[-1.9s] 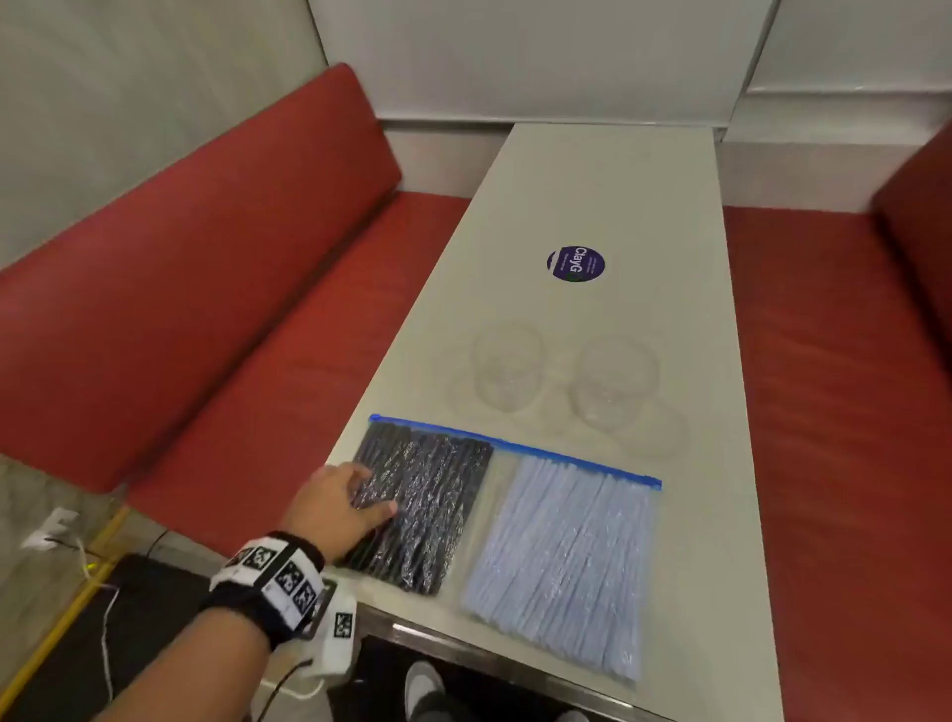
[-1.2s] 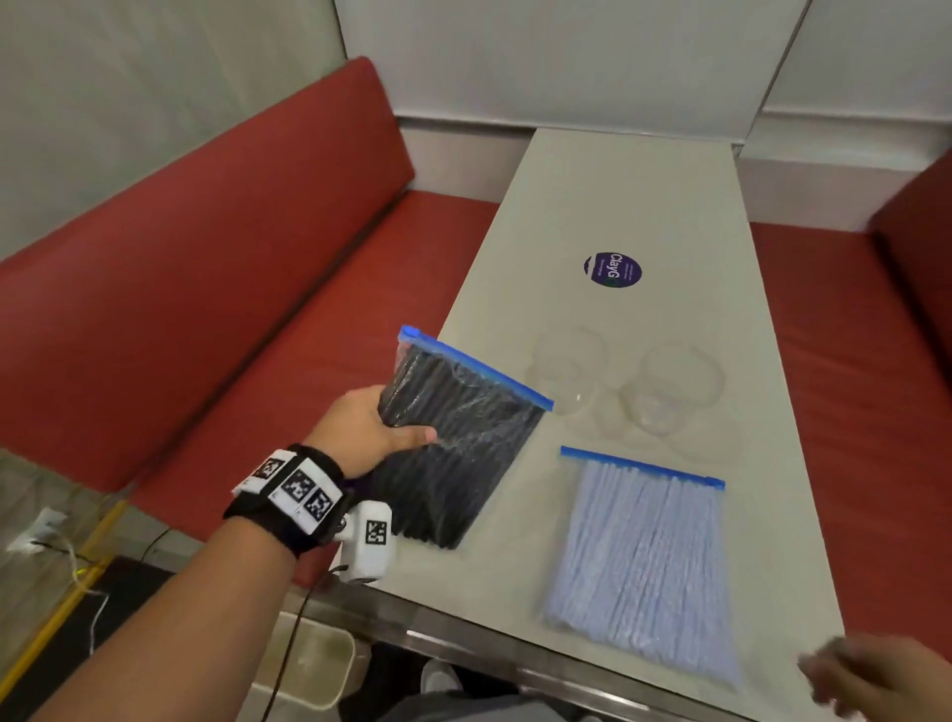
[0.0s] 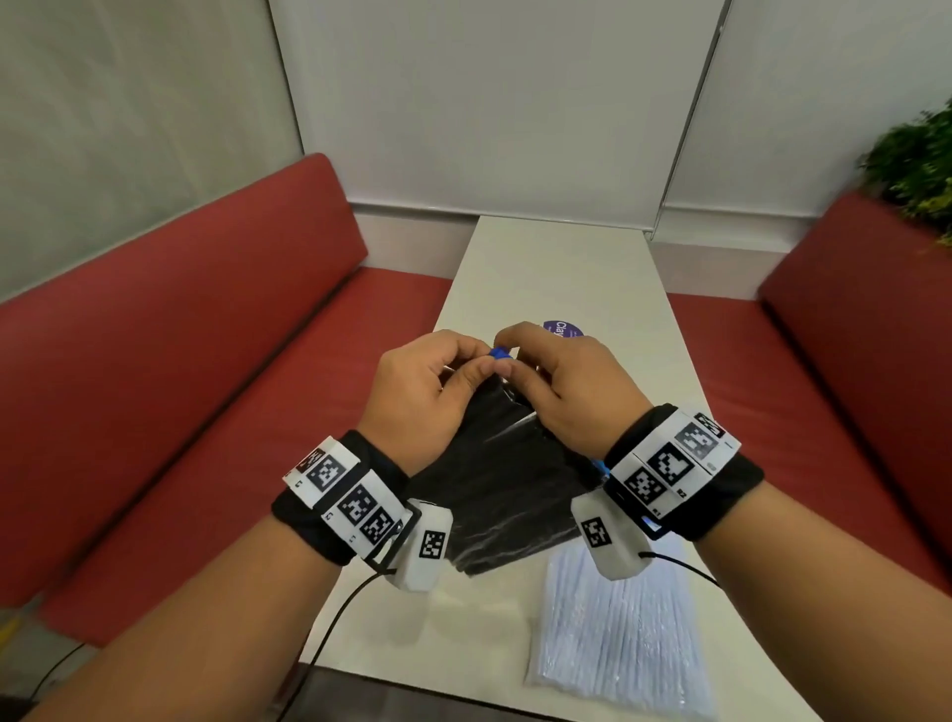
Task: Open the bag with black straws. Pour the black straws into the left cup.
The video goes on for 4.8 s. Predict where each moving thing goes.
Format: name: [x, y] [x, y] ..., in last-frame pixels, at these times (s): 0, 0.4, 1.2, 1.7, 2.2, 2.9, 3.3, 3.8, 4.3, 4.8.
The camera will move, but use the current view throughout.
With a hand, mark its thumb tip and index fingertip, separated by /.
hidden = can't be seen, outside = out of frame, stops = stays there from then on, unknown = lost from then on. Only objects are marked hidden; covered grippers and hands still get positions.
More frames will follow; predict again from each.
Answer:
zip bag for black straws: [503, 469] [502, 418] [537, 425] [577, 417] [588, 412] [537, 412] [528, 434] [536, 421] [533, 417] [535, 442]
bunch of black straws: [503, 476] [501, 429] [534, 430] [573, 425] [585, 420] [535, 419] [523, 431] [530, 419] [529, 405] [524, 419]
left hand: [489, 357]/[490, 361] [467, 335]/[477, 337] [501, 346]/[501, 347] [542, 354]/[543, 338] [537, 421]/[510, 367] [553, 443]/[492, 349] [543, 464]/[479, 367] [543, 453]/[486, 358] [554, 451]/[486, 368] [557, 437]/[492, 361]
right hand: [496, 357]/[491, 343] [557, 382]/[550, 380] [525, 427]/[522, 385] [579, 387]/[588, 348] [588, 390]/[602, 351] [577, 345]/[556, 355] [571, 399]/[560, 377] [584, 366]/[558, 368] [583, 356]/[579, 374] [573, 370]/[559, 341]

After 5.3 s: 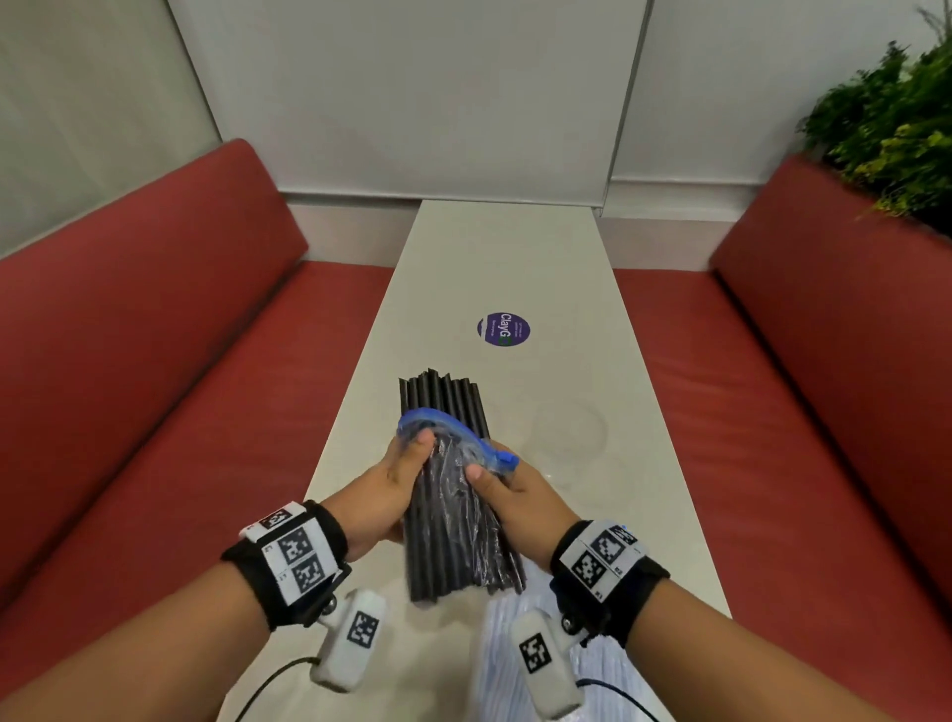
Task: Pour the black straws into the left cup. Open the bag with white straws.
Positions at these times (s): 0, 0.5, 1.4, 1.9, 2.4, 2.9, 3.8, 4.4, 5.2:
zip bag for black straws: [455, 503] [470, 473] [467, 398] [471, 370] [448, 266] [382, 546] [394, 561] stops
bunch of black straws: [452, 485] [471, 474] [469, 403] [470, 399] [470, 399] [470, 399] [459, 384] [457, 387] [522, 423]
zip bag for white straws: [553, 655] [553, 655] [553, 655] [553, 655] [553, 655] [553, 655] [553, 655] [553, 655] [574, 650]
bunch of white straws: [553, 659] [553, 659] [553, 659] [553, 659] [553, 659] [553, 659] [553, 659] [553, 659] [574, 655]
left hand: [433, 427]/[449, 433] [464, 414]/[485, 452] [433, 386]/[453, 416] [447, 355]/[451, 363] [385, 244]/[407, 262] [345, 505]/[342, 525] [477, 434]/[473, 369] [471, 418]/[436, 359] [570, 621]/[533, 546]
right hand: [463, 458]/[452, 454] [476, 421]/[469, 458] [522, 385]/[504, 403] [503, 362]/[495, 365] [510, 262]/[494, 268] [418, 506]/[423, 527] [458, 408]/[480, 368] [470, 381]/[492, 360] [603, 591]/[635, 554]

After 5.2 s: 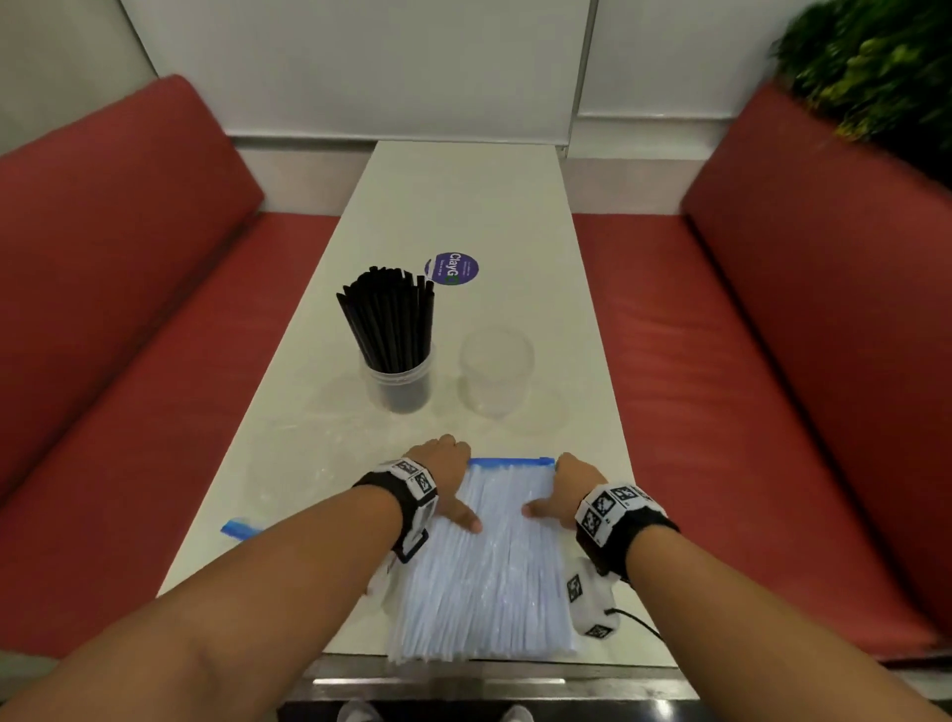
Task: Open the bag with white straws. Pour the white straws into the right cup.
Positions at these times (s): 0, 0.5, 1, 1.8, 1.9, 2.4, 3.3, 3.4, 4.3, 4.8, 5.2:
zip bag for white straws: [488, 558] [554, 493] [589, 463] [527, 407] [524, 390] [575, 372] [580, 376] [581, 377] [501, 392] [508, 414] [499, 412]
bunch of white straws: [488, 563] [554, 499] [586, 470] [529, 414] [523, 398] [571, 376] [570, 375] [571, 374] [494, 379] [502, 404] [492, 393]
left hand: [485, 533]/[459, 469] [568, 387]/[561, 383] [556, 369]/[559, 369] [516, 386]/[507, 346] [518, 359]/[502, 324] [540, 331]/[470, 279] [511, 313]/[494, 355] [524, 323]/[510, 355] [520, 429]/[484, 363] [540, 429]/[511, 384] [514, 415]/[485, 372]
right hand: [522, 507]/[559, 474] [587, 381]/[565, 383] [625, 346]/[619, 358] [543, 367]/[548, 340] [531, 435]/[540, 366] [553, 411]/[574, 355] [550, 412]/[570, 359] [543, 407]/[560, 351] [536, 382]/[535, 387] [541, 370]/[525, 352] [534, 393]/[543, 395]

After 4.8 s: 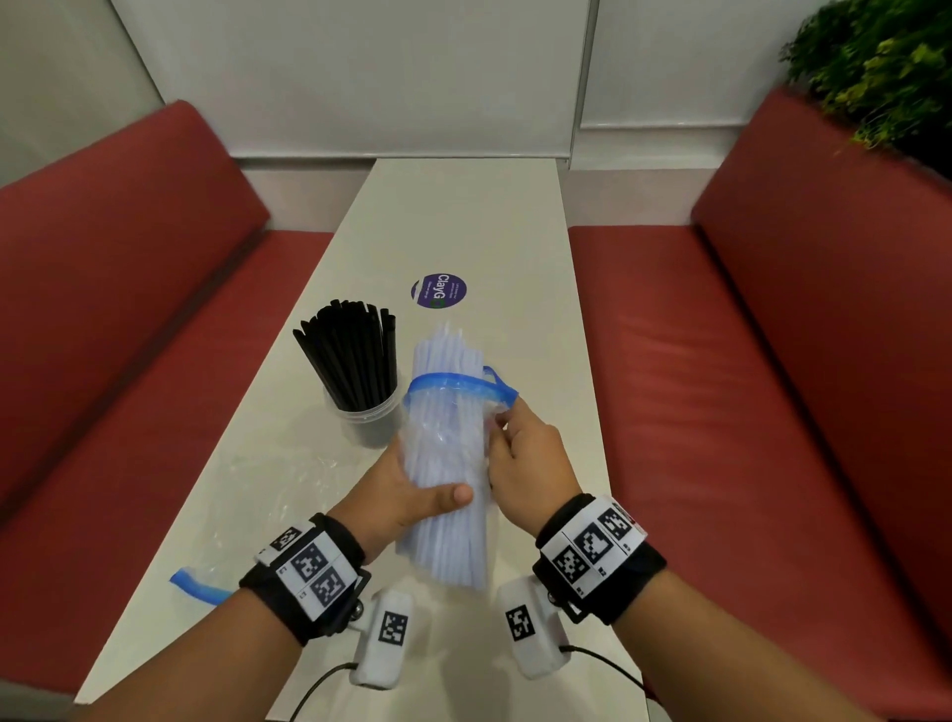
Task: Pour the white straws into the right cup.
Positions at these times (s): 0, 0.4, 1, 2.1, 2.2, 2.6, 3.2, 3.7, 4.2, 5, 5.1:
zip bag for white straws: [449, 473] [441, 469] [464, 462] [474, 391] [471, 387] [467, 372] [456, 311] [410, 208] [391, 520] [411, 508] [411, 508]
bunch of white straws: [448, 459] [438, 445] [464, 450] [458, 395] [453, 389] [453, 380] [461, 365] [461, 365] [461, 365] [466, 359] [469, 355]
left hand: [479, 493]/[467, 431] [461, 471]/[439, 418] [484, 418]/[494, 440] [462, 368]/[489, 394] [458, 359]/[488, 389] [404, 387]/[421, 375] [433, 308]/[423, 333] [379, 217]/[405, 230] [361, 498]/[370, 522] [486, 415]/[436, 358] [495, 402]/[441, 348]
right hand: [495, 419]/[480, 397] [489, 443]/[496, 446] [484, 405]/[487, 408] [490, 341]/[487, 381] [498, 346]/[488, 380] [492, 397]/[490, 350] [495, 328]/[491, 337] [466, 271]/[467, 258] [428, 505]/[435, 475] [463, 416]/[487, 344] [463, 404]/[476, 339]

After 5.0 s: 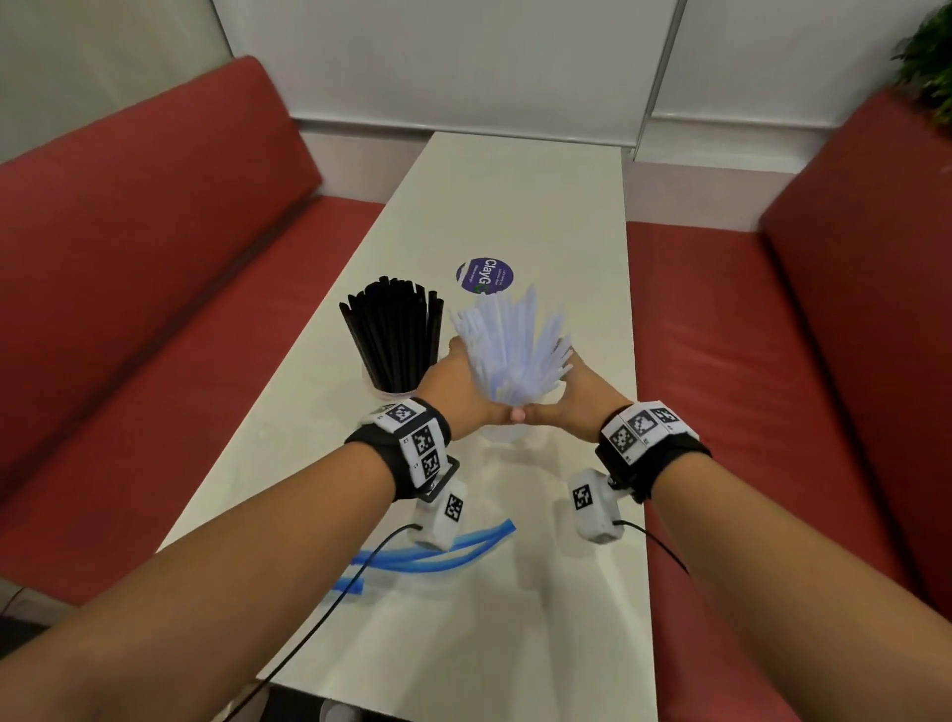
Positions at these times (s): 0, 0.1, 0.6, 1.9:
left hand: [527, 416]/[481, 348] [538, 403]/[487, 338] [527, 370]/[521, 345] [530, 375]/[502, 328]
right hand: [503, 414]/[534, 341] [505, 401]/[524, 333] [504, 339]/[523, 320] [518, 347]/[546, 332]

